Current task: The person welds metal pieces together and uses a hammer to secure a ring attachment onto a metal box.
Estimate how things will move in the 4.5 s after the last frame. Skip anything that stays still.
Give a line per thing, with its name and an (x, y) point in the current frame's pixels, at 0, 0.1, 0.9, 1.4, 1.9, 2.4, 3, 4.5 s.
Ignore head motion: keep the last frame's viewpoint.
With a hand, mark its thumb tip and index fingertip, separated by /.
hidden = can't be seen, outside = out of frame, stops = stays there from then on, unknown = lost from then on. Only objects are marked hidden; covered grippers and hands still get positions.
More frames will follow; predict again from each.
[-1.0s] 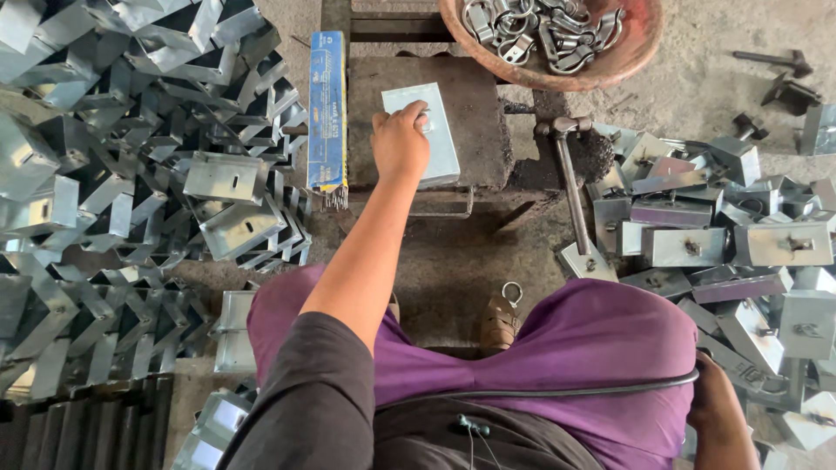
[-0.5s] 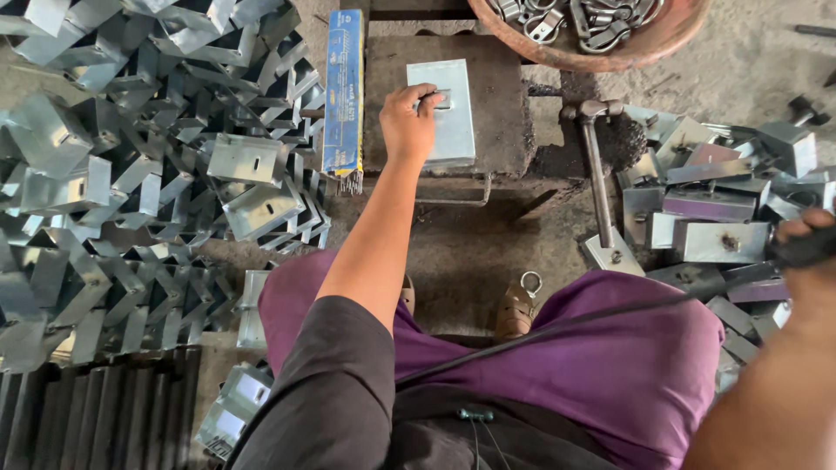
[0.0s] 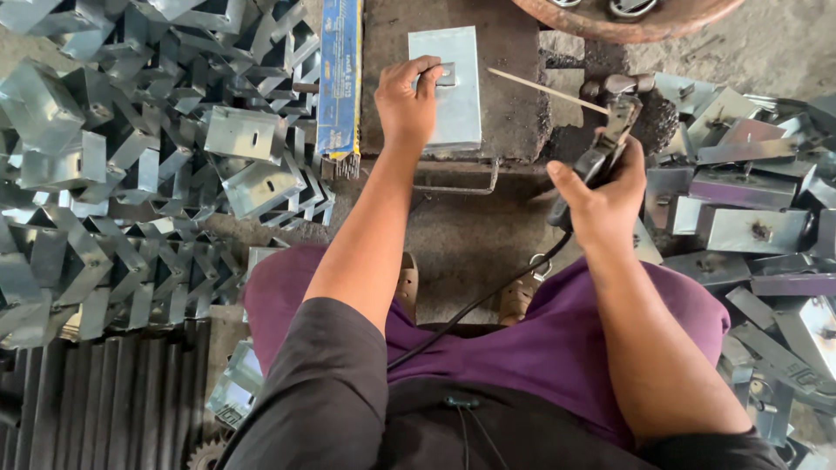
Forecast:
welding electrode holder with rod and cable: (597, 159) (585, 156) (566, 154) (571, 155) (568, 155) (572, 150) (565, 152) (602, 150)
left hand: (439, 70)/(436, 63) (439, 70)/(435, 62) (441, 71)/(437, 66) (441, 71)/(437, 64) (435, 75)/(433, 62) (435, 69)/(435, 63) (435, 69)/(434, 63) (480, 142)/(409, 108)
right hand: (557, 164)/(598, 142) (542, 165)/(583, 142) (524, 165)/(555, 140) (530, 163)/(560, 144) (531, 166)/(561, 143) (531, 159)/(564, 139) (527, 161)/(558, 141) (584, 128)/(608, 121)

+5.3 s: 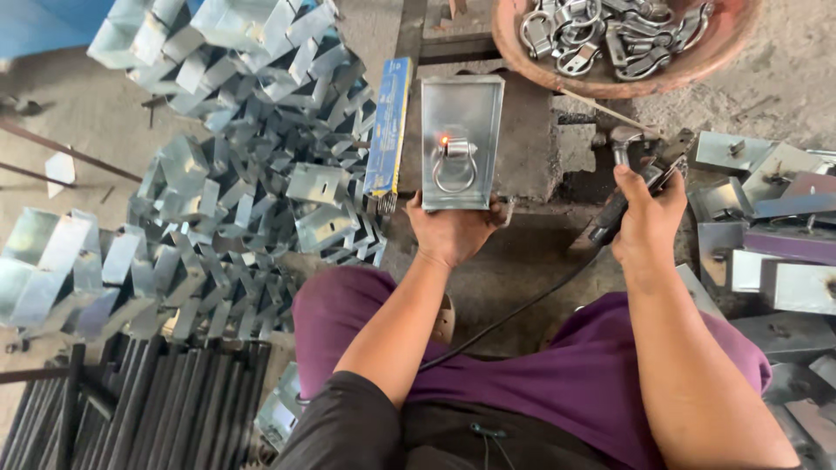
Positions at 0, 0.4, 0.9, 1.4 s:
galvanized metal box with ring attachment: (460, 141) (488, 159) (473, 159) (476, 152)
welding electrode holder with rod and cable: (632, 198) (628, 203) (575, 196) (565, 192)
left hand: (423, 184)/(474, 176) (450, 189)/(440, 127) (422, 194)/(422, 136) (422, 190)/(424, 130)
right hand: (624, 167)/(644, 161) (625, 176)/(640, 173) (548, 200)/(579, 176) (546, 196)/(561, 184)

